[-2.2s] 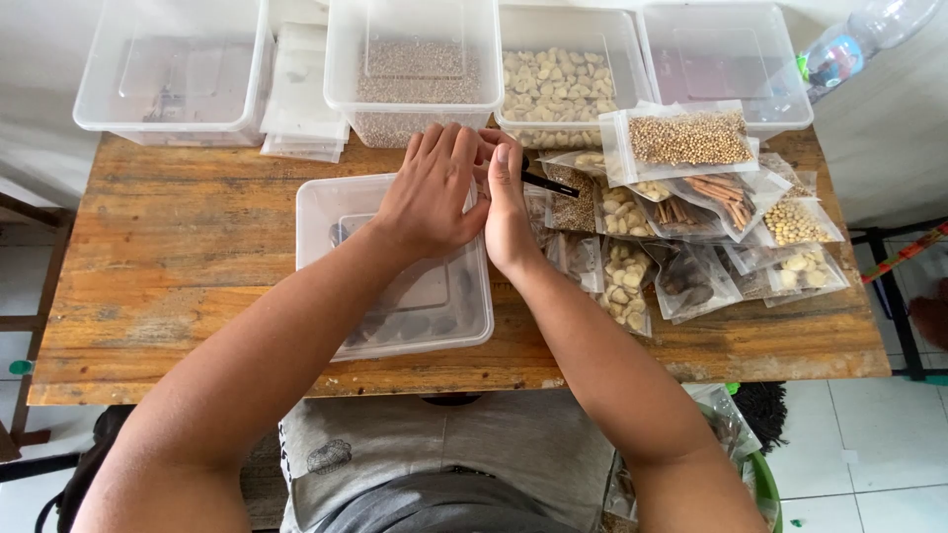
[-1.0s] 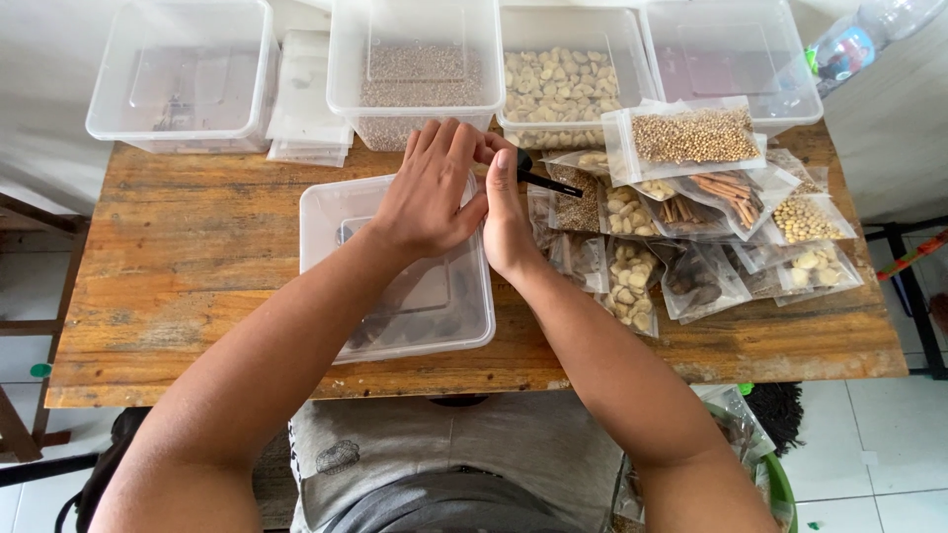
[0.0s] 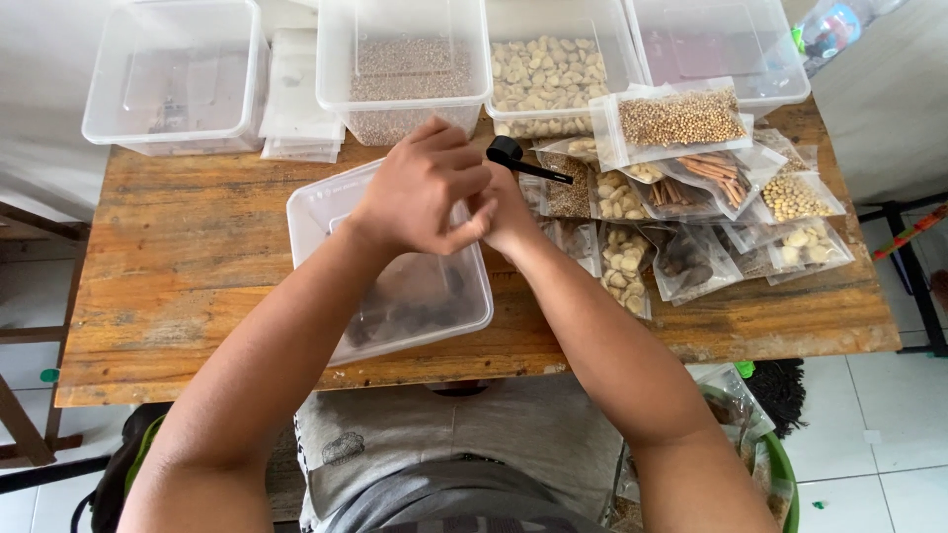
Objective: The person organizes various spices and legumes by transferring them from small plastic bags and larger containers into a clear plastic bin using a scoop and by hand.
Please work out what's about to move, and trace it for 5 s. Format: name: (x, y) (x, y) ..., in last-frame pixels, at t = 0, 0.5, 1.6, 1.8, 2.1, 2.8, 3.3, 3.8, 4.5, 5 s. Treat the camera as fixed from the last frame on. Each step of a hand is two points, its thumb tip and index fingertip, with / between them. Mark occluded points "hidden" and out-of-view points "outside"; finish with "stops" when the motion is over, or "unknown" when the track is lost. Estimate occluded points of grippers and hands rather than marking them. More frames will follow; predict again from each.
clear plastic bin of nutmegs: (397, 275) (392, 276) (421, 246) (421, 242) (422, 232) (418, 228) (400, 217) stops
clear plastic lid: (390, 255) (356, 189) (283, 288) (379, 301) (402, 291) hidden hidden hidden hidden hidden
small clear zip bag: (304, 84) (304, 84) (304, 84) (304, 84) (304, 84) (304, 84) (304, 84) (304, 84) (304, 84) (249, 54)
left hand: (501, 208)/(465, 205) (498, 211)/(450, 221) (174, 254)/(209, 260) (325, 272)/(326, 237) (336, 251)/(332, 243) (351, 251)/(346, 237) (346, 230)/(343, 220) (310, 139)/(315, 112) (299, 134)/(312, 113) (212, 101)/(214, 82)
right hand: (457, 155)/(440, 155) (454, 174)/(449, 184) (489, 146)/(481, 142) (496, 134)/(487, 139) (483, 141)/(481, 140) (457, 156)/(480, 113) (431, 173)/(438, 148) (422, 175)/(429, 160) (417, 178)/(424, 161) (415, 182)/(418, 165)

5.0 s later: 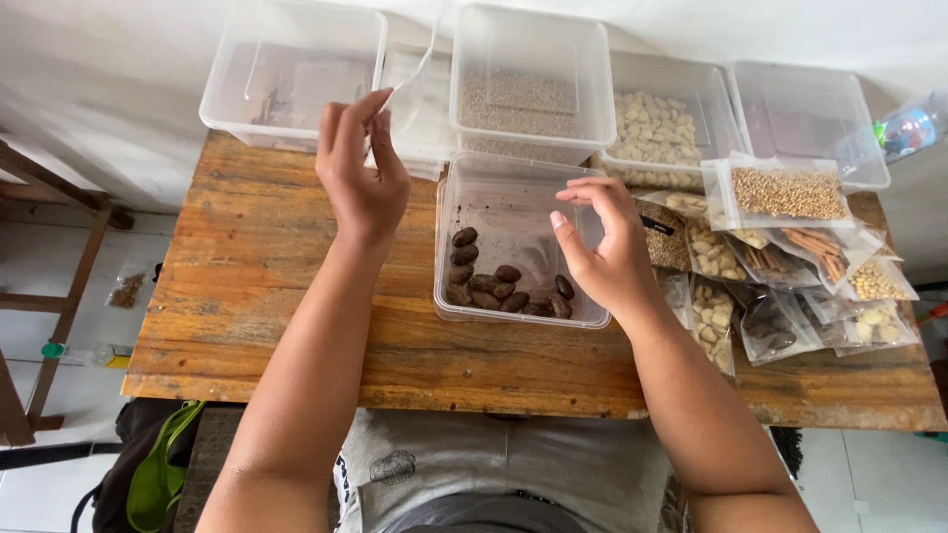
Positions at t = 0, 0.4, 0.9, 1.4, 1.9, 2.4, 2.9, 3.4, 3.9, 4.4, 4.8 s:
small clear zip bag: (409, 71) (541, 104) (508, 140) (535, 178) (518, 175) (498, 248) (409, 231) (419, 246) (433, 249) (439, 266) (456, 274)
left hand: (378, 112)/(386, 94) (468, 159)/(460, 166) (474, 151)/(467, 116) (508, 187)/(513, 185) (506, 181)/(506, 171) (498, 173)/(498, 175) (496, 190)/(495, 188) (509, 203)/(515, 199) (496, 200)/(504, 190) (502, 215)/(502, 201) (490, 195)/(493, 192)
right hand: (556, 217)/(557, 201) (541, 207)/(561, 128) (565, 198)/(559, 210) (563, 194)/(539, 164) (528, 200)/(506, 155) (520, 190)/(521, 177) (502, 185)/(505, 195) (503, 197)/(509, 218) (499, 204)/(505, 205) (498, 219)/(513, 226) (503, 216)/(518, 227)

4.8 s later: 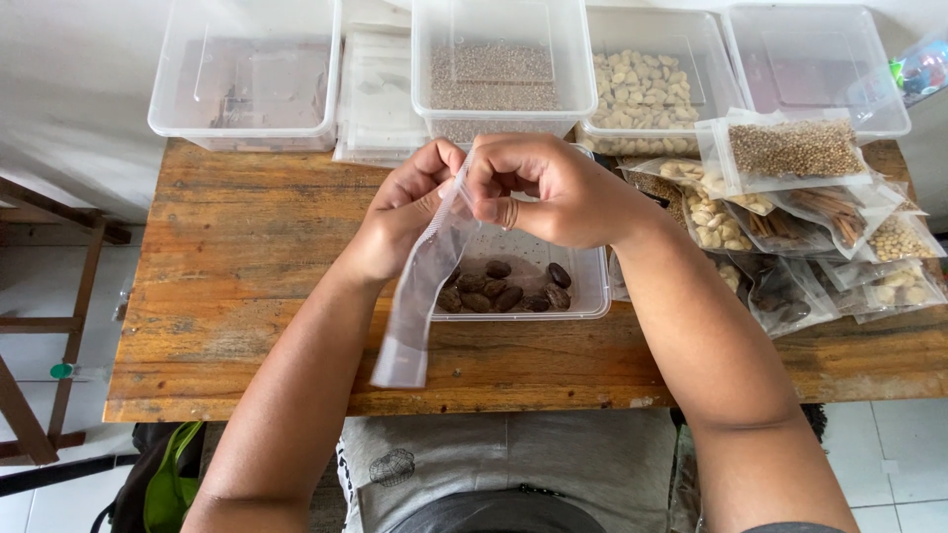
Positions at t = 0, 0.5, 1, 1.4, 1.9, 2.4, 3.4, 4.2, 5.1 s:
small clear zip bag: (424, 274) (462, 289) (496, 211) (509, 113) (455, 134) (436, 130) (428, 163) (403, 142) (426, 148)
brown nutmeg: (446, 233) (446, 233) (446, 233) (446, 233) (446, 233) (446, 233) (446, 233) (446, 233) (525, 187)
left hand: (455, 184)/(459, 179) (467, 182)/(468, 170) (421, 141)/(409, 80) (409, 142)/(345, 64) (485, 176)/(410, 85) (437, 156)/(431, 89) (471, 182)/(461, 113) (451, 165)/(374, 83) (464, 176)/(413, 93)
right hand: (466, 207)/(483, 218) (479, 191)/(477, 236) (567, 138)/(534, 172) (596, 95)/(553, 97) (514, 168)/(472, 145) (480, 178)/(475, 159) (460, 221)/(430, 226) (462, 267)/(464, 240) (553, 197)/(532, 198)

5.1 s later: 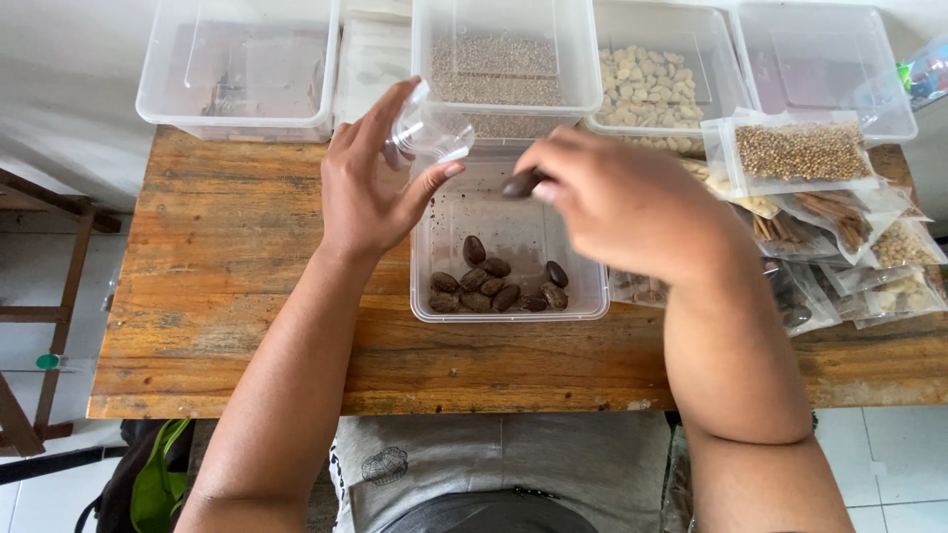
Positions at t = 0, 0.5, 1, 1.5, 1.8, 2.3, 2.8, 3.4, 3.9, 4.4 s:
small clear zip bag: (421, 141) (448, 161) (410, 142) (417, 143) (420, 143) (434, 155) (354, 158) (434, 164) (422, 145) (419, 141)
black plastic scoop: (629, 180) (629, 180) (629, 180) (629, 180) (629, 180) (629, 180) (629, 180) (629, 180) (629, 180) (639, 204)
brown nutmeg: (523, 184) (434, 185) (386, 182) (396, 182) (395, 184) (403, 192) (364, 186) hidden hidden hidden
brown nutmeg: (472, 249) (472, 249) (472, 249) (467, 269) (485, 234) (537, 134) (515, 123) hidden hidden hidden
left hand: (460, 171)/(408, 83) (484, 210)/(445, 104) (454, 179)/(395, 77) (459, 178)/(399, 80) (463, 183)/(402, 82) (466, 199)/(424, 93) (305, 163)/(379, 81) (433, 201)/(464, 112) (429, 184)/(449, 93) (433, 179)/(432, 83)
right hand: (551, 194)/(530, 195) (500, 159)/(488, 159) (494, 264)/(486, 233) (517, 274)/(484, 285) (531, 259)/(491, 258) (514, 146)/(525, 139) (503, 133)/(527, 139) (489, 149)/(496, 124) (647, 168)/(606, 152) (640, 179)/(635, 188)

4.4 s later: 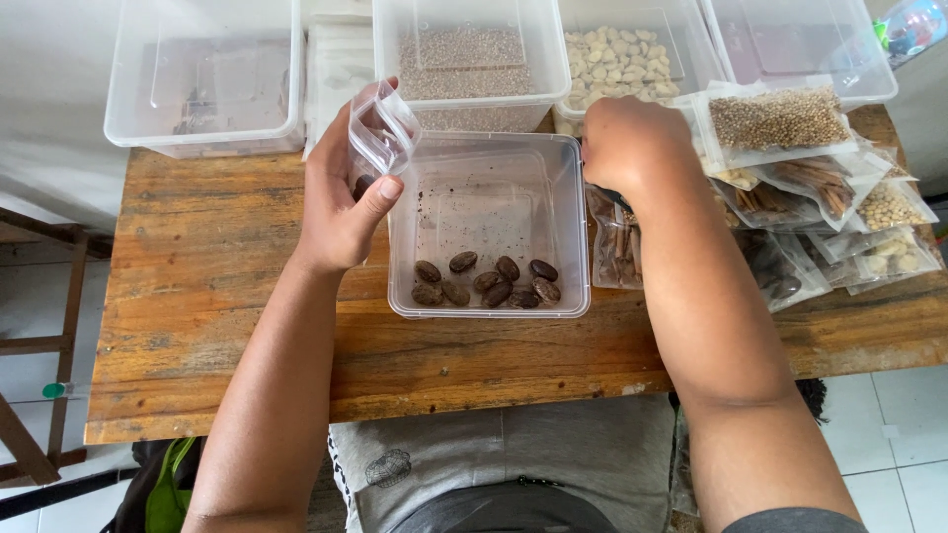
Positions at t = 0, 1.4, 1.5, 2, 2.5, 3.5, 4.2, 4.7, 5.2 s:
small clear zip bag: (379, 144) (418, 177) (416, 174) (420, 178) (412, 159) (399, 149) (419, 165) (413, 164) (401, 149)
black plastic scoop: (607, 190) (435, 190) (429, 188) (427, 190) (580, 110) (585, 220) hidden hidden (544, 227)
brown nutmeg: (486, 281) (486, 281) (486, 281) (486, 281) (486, 281) (483, 278) (474, 139) (377, 199) hidden
left hand: (395, 181)/(389, 84) (460, 226)/(432, 116) (458, 222)/(427, 113) (461, 225)/(428, 122) (451, 205)/(397, 101) (440, 189)/(383, 90) (460, 205)/(414, 120) (454, 200)/(403, 109) (444, 177)/(385, 100)
right hand: (615, 164)/(610, 173) (485, 171)/(506, 145) (484, 178)/(502, 151) (450, 181)/(454, 184) outside (494, 288)/(497, 269) (476, 148)/(485, 125) (474, 176)/(486, 184) (478, 300)/(458, 278)

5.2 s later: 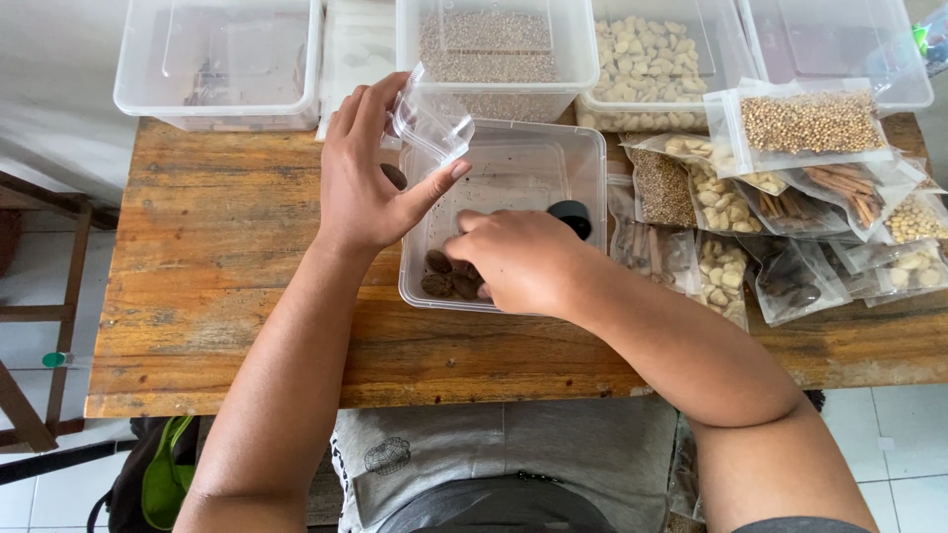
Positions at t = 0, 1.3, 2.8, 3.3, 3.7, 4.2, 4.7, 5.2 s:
small clear zip bag: (422, 133) (438, 177) (437, 168) (423, 154) (392, 145) (385, 159) (374, 160) (390, 164)
black plastic scoop: (567, 222) hidden (456, 164) (419, 169) (567, 128) (590, 172) (603, 197) (611, 212)
brown nutmeg: (465, 284) (463, 147) hidden hidden hidden hidden hidden hidden
brown nutmeg: (523, 264) (523, 264) (523, 264) (523, 264) (523, 264) (509, 252) (499, 243) (491, 237)
left hand: (466, 165)/(408, 80) (451, 220)/(471, 150) (444, 214)/(463, 117) (434, 195)/(444, 105) (401, 156)/(406, 83) (352, 164)/(402, 80) (320, 153)/(404, 72) (352, 161)/(416, 85)
right hand: (490, 293)/(471, 269) (483, 166)/(458, 117) (484, 124)/(466, 119) (450, 163)/(427, 150) (637, 46)/(598, 49) (526, 300)/(507, 281) (527, 242)/(528, 265) (526, 248)/(517, 245)

